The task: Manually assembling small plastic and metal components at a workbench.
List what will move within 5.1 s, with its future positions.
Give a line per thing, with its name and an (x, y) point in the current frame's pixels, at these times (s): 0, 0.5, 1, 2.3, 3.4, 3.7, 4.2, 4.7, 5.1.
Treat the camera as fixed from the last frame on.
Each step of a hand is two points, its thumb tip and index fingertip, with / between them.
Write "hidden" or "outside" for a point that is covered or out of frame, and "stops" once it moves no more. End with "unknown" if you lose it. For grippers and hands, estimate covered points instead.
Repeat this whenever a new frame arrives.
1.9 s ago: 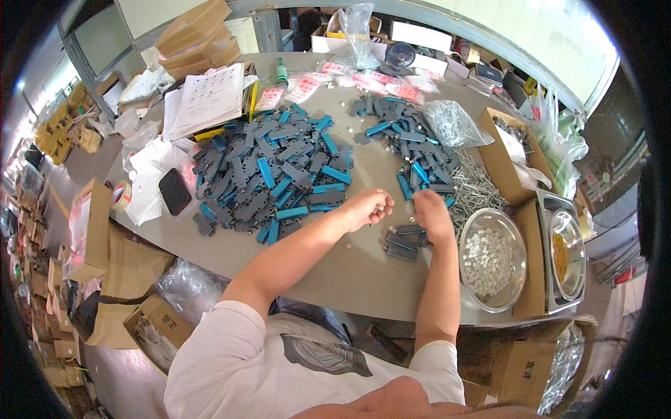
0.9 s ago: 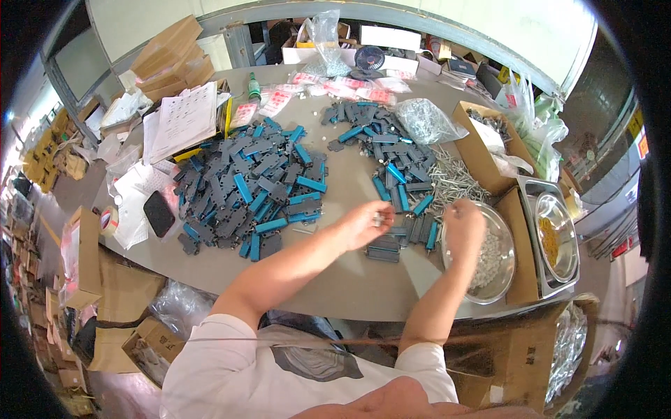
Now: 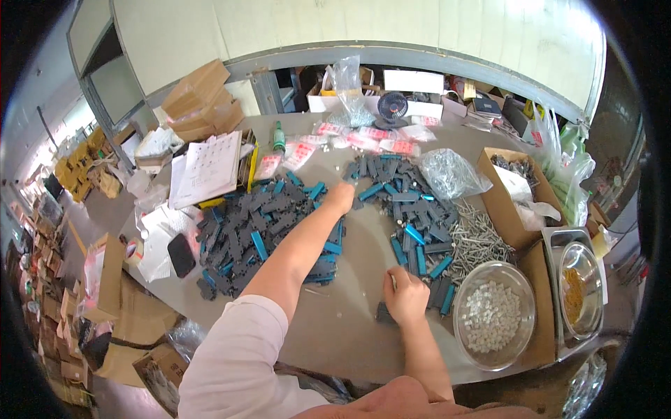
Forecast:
left hand: (346, 195)/(348, 195) (341, 171)/(341, 170) (381, 213)/(383, 208) (360, 198)/(364, 193) (358, 153)/(364, 154) (342, 165)/(346, 163) (390, 269)/(393, 266) (335, 196)/(334, 188) (333, 201)/(330, 195)
right hand: (390, 275)/(392, 275) (385, 283)/(390, 282) (411, 265)/(394, 262) (408, 273)/(391, 276) (402, 287)/(392, 294) (402, 281)/(395, 287) (399, 276)/(388, 274) (412, 270)/(405, 280) (491, 289)/(501, 279)

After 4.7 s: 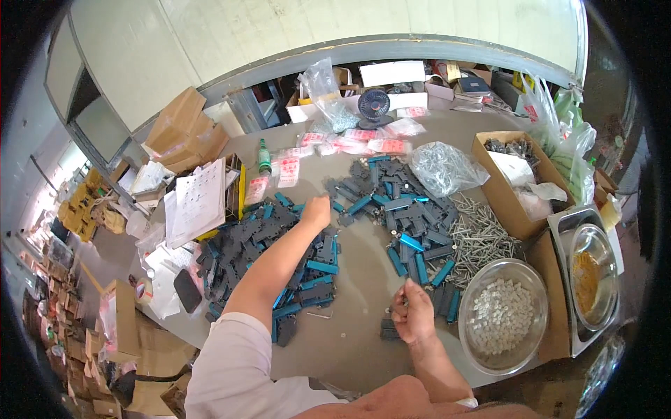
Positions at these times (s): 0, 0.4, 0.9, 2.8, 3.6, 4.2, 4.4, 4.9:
blue and grey plastic latch housing: hidden (327, 207) (351, 260) (343, 290) hidden hidden hidden hidden
grey plastic cover plate: (346, 220) (346, 220) (346, 220) (346, 220) (346, 220) (360, 236) (366, 241) (378, 255)
left hand: (326, 210)/(325, 201) (326, 216)/(321, 210) (357, 272)/(356, 254) (330, 283)/(343, 274) (282, 233)/(281, 217) (348, 215)/(347, 201) (359, 220)/(359, 216) (374, 274)/(374, 270)
right hand: (411, 281)/(405, 293) (495, 291)/(506, 279) (409, 305)/(404, 297) (352, 305)/(358, 305) (412, 322)/(412, 304) (401, 310)/(402, 302) (398, 306)/(400, 298) (407, 286)/(416, 276)

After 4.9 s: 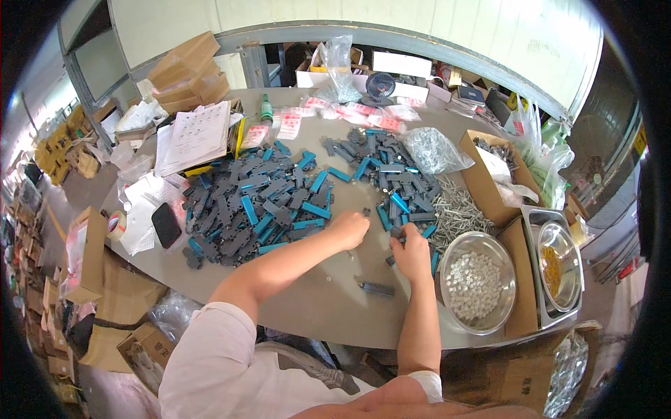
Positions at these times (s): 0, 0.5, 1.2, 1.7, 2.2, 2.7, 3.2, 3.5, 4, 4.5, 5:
grey plastic cover plate: (366, 213) (370, 230) (363, 223) (356, 229) hidden hidden hidden hidden hidden hidden hidden
blue and grey plastic latch housing: (398, 233) (392, 235) (380, 227) (371, 232) (367, 232) (283, 186) hidden hidden hidden hidden hidden
blue and grey plastic latch housing: hidden hidden hidden hidden hidden hidden hidden hidden (336, 147) (342, 162) (346, 242)
grey plastic cover plate: hidden hidden hidden hidden hidden hidden hidden hidden hidden (352, 179) (366, 224)
left hand: (359, 231)/(358, 228) (358, 236)/(358, 223) (360, 227)/(362, 221) (360, 234)/(362, 222) (355, 227)/(358, 218) (286, 186)/(282, 178) (339, 183)/(340, 179) (349, 171)/(350, 168) (335, 150)/(330, 145) (354, 175)/(348, 170) (352, 217)/(353, 222)
right hand: (392, 242)/(401, 234) (402, 225)/(405, 221) (389, 228)/(393, 225) (373, 239)/(381, 233) (374, 240)/(381, 244) (373, 295)/(377, 272) (377, 281)/(381, 265) (375, 280)/(380, 266) (369, 276)/(378, 265) (370, 244)/(381, 240) (378, 232)/(378, 227)

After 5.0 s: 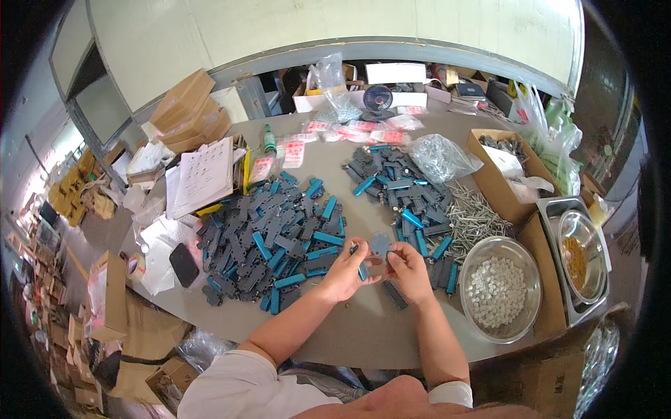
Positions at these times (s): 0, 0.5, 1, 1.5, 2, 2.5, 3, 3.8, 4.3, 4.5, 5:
grey plastic cover plate: (380, 246) (363, 264) (364, 271) (354, 264) hidden hidden hidden hidden hidden hidden hidden
grey plastic latch housing: (394, 294) (394, 294) (394, 294) (394, 294) (394, 294) (394, 294) (387, 291) (366, 259) (354, 259) (354, 260) hidden
grey plastic cover plate: hidden hidden hidden hidden hidden hidden (379, 215) (365, 257) (353, 257) (353, 258) hidden
left hand: (364, 242)/(366, 246) (344, 249)/(363, 248) (360, 257)/(367, 252) (346, 246)/(358, 248) (340, 215)/(331, 188) (406, 199)/(409, 188) (380, 222)/(379, 206) (364, 266)/(368, 250) (347, 249)/(352, 248) (343, 250)/(351, 245) (295, 213)/(287, 192)
right hand: (392, 252)/(392, 247) (371, 269)/(370, 269) (367, 270)/(369, 273) (360, 277)/(365, 283) (406, 251)/(414, 249) (402, 253)/(409, 254) (383, 297)/(393, 286) (370, 264)/(379, 257) (364, 272)/(374, 272) (362, 272)/(368, 272) (400, 249)/(407, 230)

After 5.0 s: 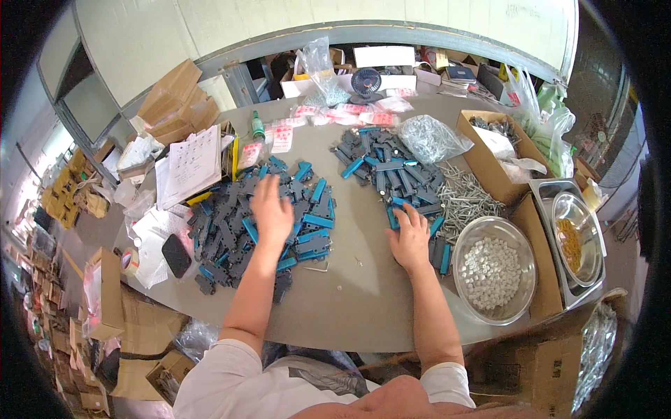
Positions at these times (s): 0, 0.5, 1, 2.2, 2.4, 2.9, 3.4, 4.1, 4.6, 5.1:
bunch of grey and blue plastic parts: (392, 168) (392, 168) (390, 175) (402, 204) (403, 206) (404, 198) (404, 198) (404, 198) (404, 198) (414, 209)
left hand: (284, 197)/(275, 176) (355, 158)/(346, 151) (360, 141)/(352, 135) (383, 224)/(380, 212) (366, 291)/(356, 258) (358, 319)/(354, 289) (328, 291)/(326, 272) (339, 222)/(343, 209) (326, 180)/(324, 177) (377, 290)/(376, 276)
right hand: (391, 231)/(398, 212) (385, 235)/(397, 206) (385, 241)/(395, 213) (404, 218)/(409, 213) (404, 220)/(409, 215) (402, 220)/(405, 214) (357, 258)/(357, 249) (355, 284)/(351, 272) (359, 276)/(359, 268) (390, 148)/(390, 143)

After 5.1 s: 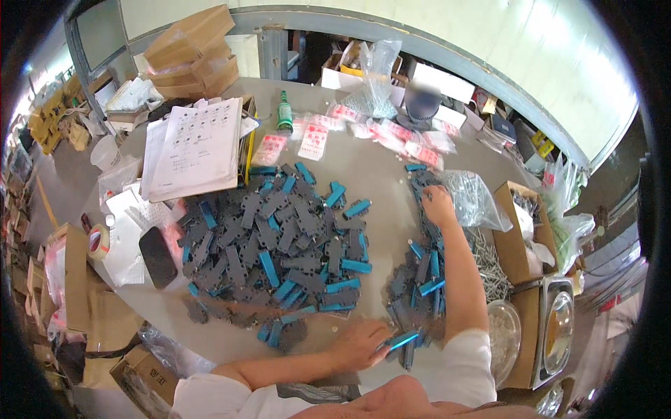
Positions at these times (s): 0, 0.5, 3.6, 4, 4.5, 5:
bunch of grey and blue plastic parts: (425, 262) (416, 268) (412, 276) stops
handful of small white plastic caps: hidden hidden (412, 191) (401, 183) (426, 192) (500, 317)
right hand: (425, 197)/(425, 190) (403, 188)/(413, 180) (417, 182)/(420, 179) (390, 184)/(397, 184) (417, 192)/(425, 198) (498, 312)/(503, 314)

